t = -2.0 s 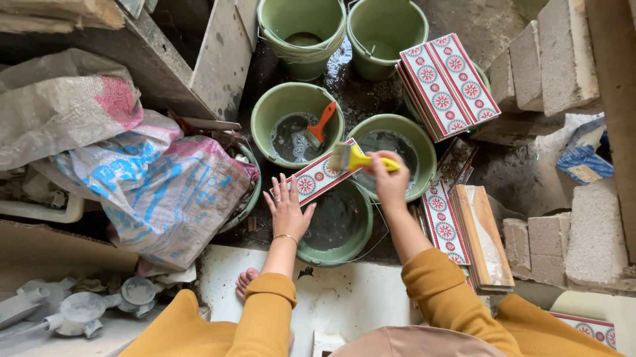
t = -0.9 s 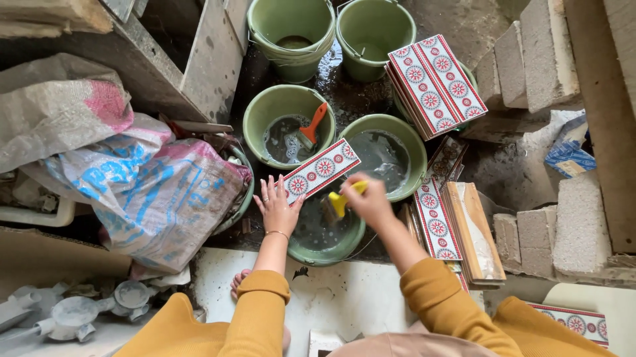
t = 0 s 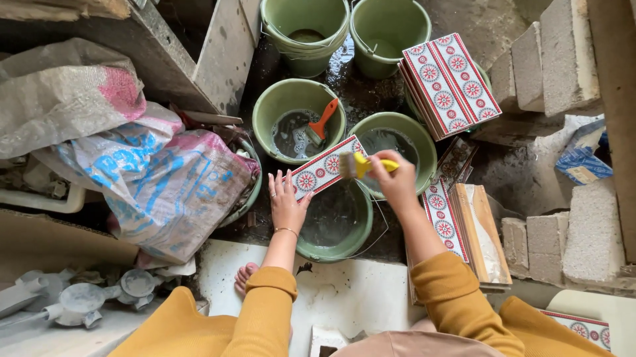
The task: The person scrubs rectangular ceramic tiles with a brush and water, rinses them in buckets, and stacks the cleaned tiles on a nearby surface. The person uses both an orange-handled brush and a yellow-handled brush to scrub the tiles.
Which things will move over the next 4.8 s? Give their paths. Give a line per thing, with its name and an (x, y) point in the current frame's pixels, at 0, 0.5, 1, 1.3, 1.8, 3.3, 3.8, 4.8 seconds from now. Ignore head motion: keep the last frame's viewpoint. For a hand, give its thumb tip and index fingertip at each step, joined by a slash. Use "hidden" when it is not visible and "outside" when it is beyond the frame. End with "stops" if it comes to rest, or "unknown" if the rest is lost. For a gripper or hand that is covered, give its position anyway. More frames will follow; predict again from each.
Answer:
yellow-handled brush: (364, 165) (375, 157) (325, 181) (343, 171) (310, 188) (375, 150) (350, 158) (349, 209)
left hand: (312, 195)/(288, 172) (312, 195)/(288, 172) (312, 200)/(283, 168) (310, 201)/(281, 168) (303, 207)/(280, 168) (301, 192)/(274, 171) (277, 192)/(265, 177) (311, 184)/(303, 173)
right hand: (371, 159)/(370, 157) (388, 150)/(388, 149) (330, 174)/(331, 172) (356, 159)/(356, 159) (313, 182)/(314, 177) (390, 144)/(389, 144) (363, 155)/(362, 153) (347, 204)/(348, 201)

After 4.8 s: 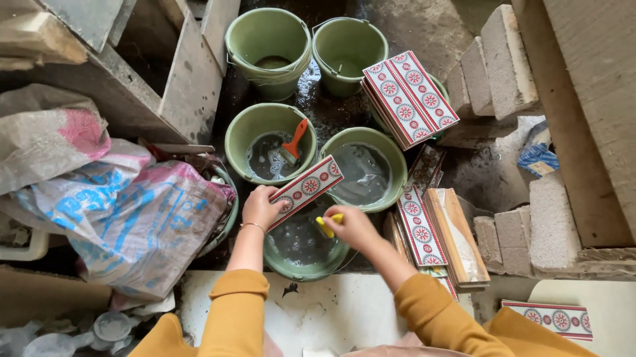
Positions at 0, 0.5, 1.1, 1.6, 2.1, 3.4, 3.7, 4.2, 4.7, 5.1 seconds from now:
yellow-handled brush: (327, 225) (331, 222) (316, 189) (310, 179) (339, 196) (349, 169) (329, 182) (328, 177) (348, 164) (331, 174)
left hand: (289, 204)/(281, 194) (282, 204)/(286, 195) (284, 217)/(287, 199) (284, 218)/(289, 200) (312, 191)/(296, 166) (280, 199)/(281, 199) (288, 202)/(291, 204) (291, 205)/(301, 216) (297, 204)/(275, 186) (298, 203)/(274, 186)
right hand: (324, 221)/(325, 217) (329, 219)/(326, 216) (336, 176)/(337, 176) (318, 172)/(317, 168) (352, 175)/(352, 179) (361, 164)/(358, 162) (343, 174)/(343, 172) (339, 174)/(337, 172) (358, 160)/(358, 158) (340, 170)/(340, 168)

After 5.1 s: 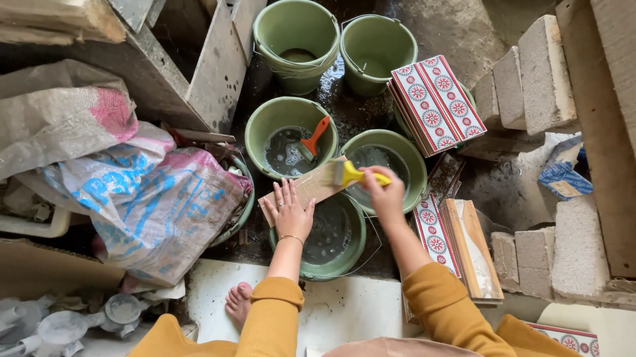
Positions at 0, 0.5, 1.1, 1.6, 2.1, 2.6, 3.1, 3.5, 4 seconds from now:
yellow-handled brush: (354, 175) (380, 171) (364, 181) (339, 181) (363, 167) (348, 180) (333, 184) (365, 172) (371, 174)
left hand: (314, 201)/(291, 182) (316, 201)/(291, 183) (316, 201)/(292, 183) (316, 202)/(291, 183) (317, 202)/(291, 183) (316, 203)/(291, 183) (306, 219)/(284, 182) (308, 221)/(283, 180) (315, 221)/(296, 179)
right hand: (363, 172)/(363, 169) (390, 168)/(390, 166) (373, 178)/(370, 176) (346, 186)/(345, 180) (370, 169)/(368, 167) (356, 183)/(354, 179) (341, 189)/(339, 185) (373, 172)/(369, 169) (380, 170)/(379, 168)

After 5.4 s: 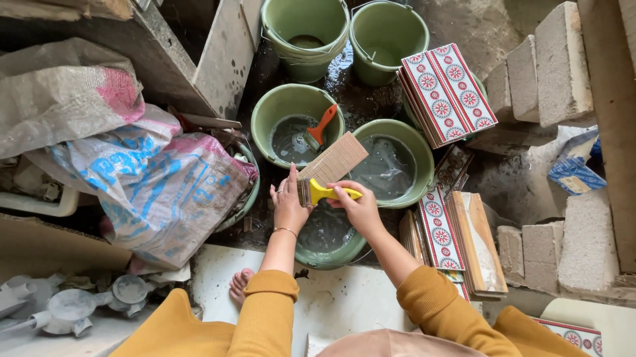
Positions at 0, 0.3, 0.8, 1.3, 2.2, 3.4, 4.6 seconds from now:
yellow-handled brush: (323, 192) (360, 165) (363, 165) (328, 187) (381, 163) (366, 174) (338, 181)
right hand: (335, 188)/(335, 184) (381, 167)/(378, 166) (384, 164)/(381, 163) (345, 184)/(343, 180) (390, 163)/(388, 160) (382, 160)/(380, 160) (357, 177)/(355, 176)

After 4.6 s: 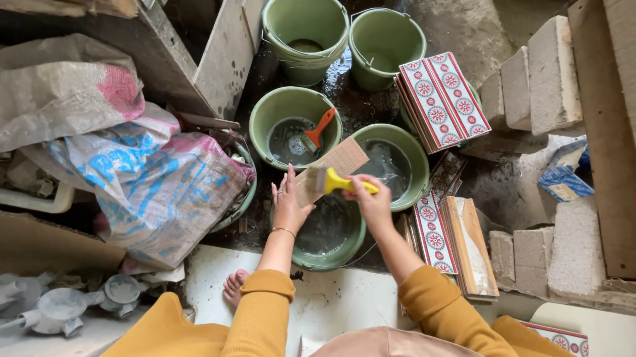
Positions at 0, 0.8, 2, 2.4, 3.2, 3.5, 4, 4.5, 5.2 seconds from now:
red and white patterned rectangular tile: (324, 175) (323, 174) (353, 150) (368, 169) (397, 168) (399, 174) (391, 173) (376, 163) (360, 160)
yellow-handled brush: (336, 181) (368, 179) (390, 210) stops
small grey scouring pad: hidden hidden (369, 192) (386, 152) (394, 152) (427, 139) (447, 140) (431, 147) (404, 166)
left hand: (313, 209)/(289, 166) (313, 209)/(298, 174) (338, 164)/(328, 147) (348, 175)/(344, 166) (358, 173)/(367, 170) (359, 173)/(367, 170) (342, 166)/(348, 179) (333, 173)/(335, 162) (337, 173)/(327, 159)
right hand: (355, 178)/(352, 178) (374, 176)/(375, 173) (369, 196)/(373, 194) (386, 149)/(384, 152) (391, 162)/(389, 147) (425, 146)/(432, 137) (455, 131)/(444, 135) (442, 144)/(428, 145) (404, 169)/(402, 153)

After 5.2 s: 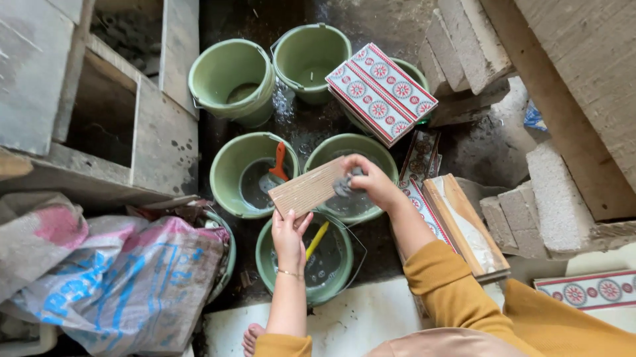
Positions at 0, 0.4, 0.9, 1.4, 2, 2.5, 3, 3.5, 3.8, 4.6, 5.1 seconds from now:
red and white patterned rectangular tile: (311, 188) (335, 184) (330, 187) (329, 193) (326, 200) (295, 202) (309, 194) (328, 194) (328, 199) (339, 187) (332, 200)
small grey scouring pad: (347, 182) (305, 187) (308, 196) (375, 173) (380, 175) (361, 177) (343, 179) (329, 176) (313, 191) (314, 186) (358, 155)
left hand: (291, 211)/(281, 199) (308, 205)/(300, 188) (304, 208)/(295, 193) (298, 215)/(293, 199) (256, 218)/(268, 205) (287, 227)/(255, 199) (280, 210)/(287, 203) (275, 205)/(297, 198) (274, 214)/(295, 207) (281, 209)/(305, 197) (278, 212)/(301, 203)
right hand: (348, 186)/(341, 171) (306, 205)/(292, 194) (314, 213)/(301, 204) (376, 168)/(377, 158) (393, 141)/(383, 168) (356, 209)/(355, 196) (345, 184)/(337, 174) (324, 182)/(317, 171) (311, 208)/(300, 198) (310, 201)/(303, 187) (353, 168)/(349, 155)

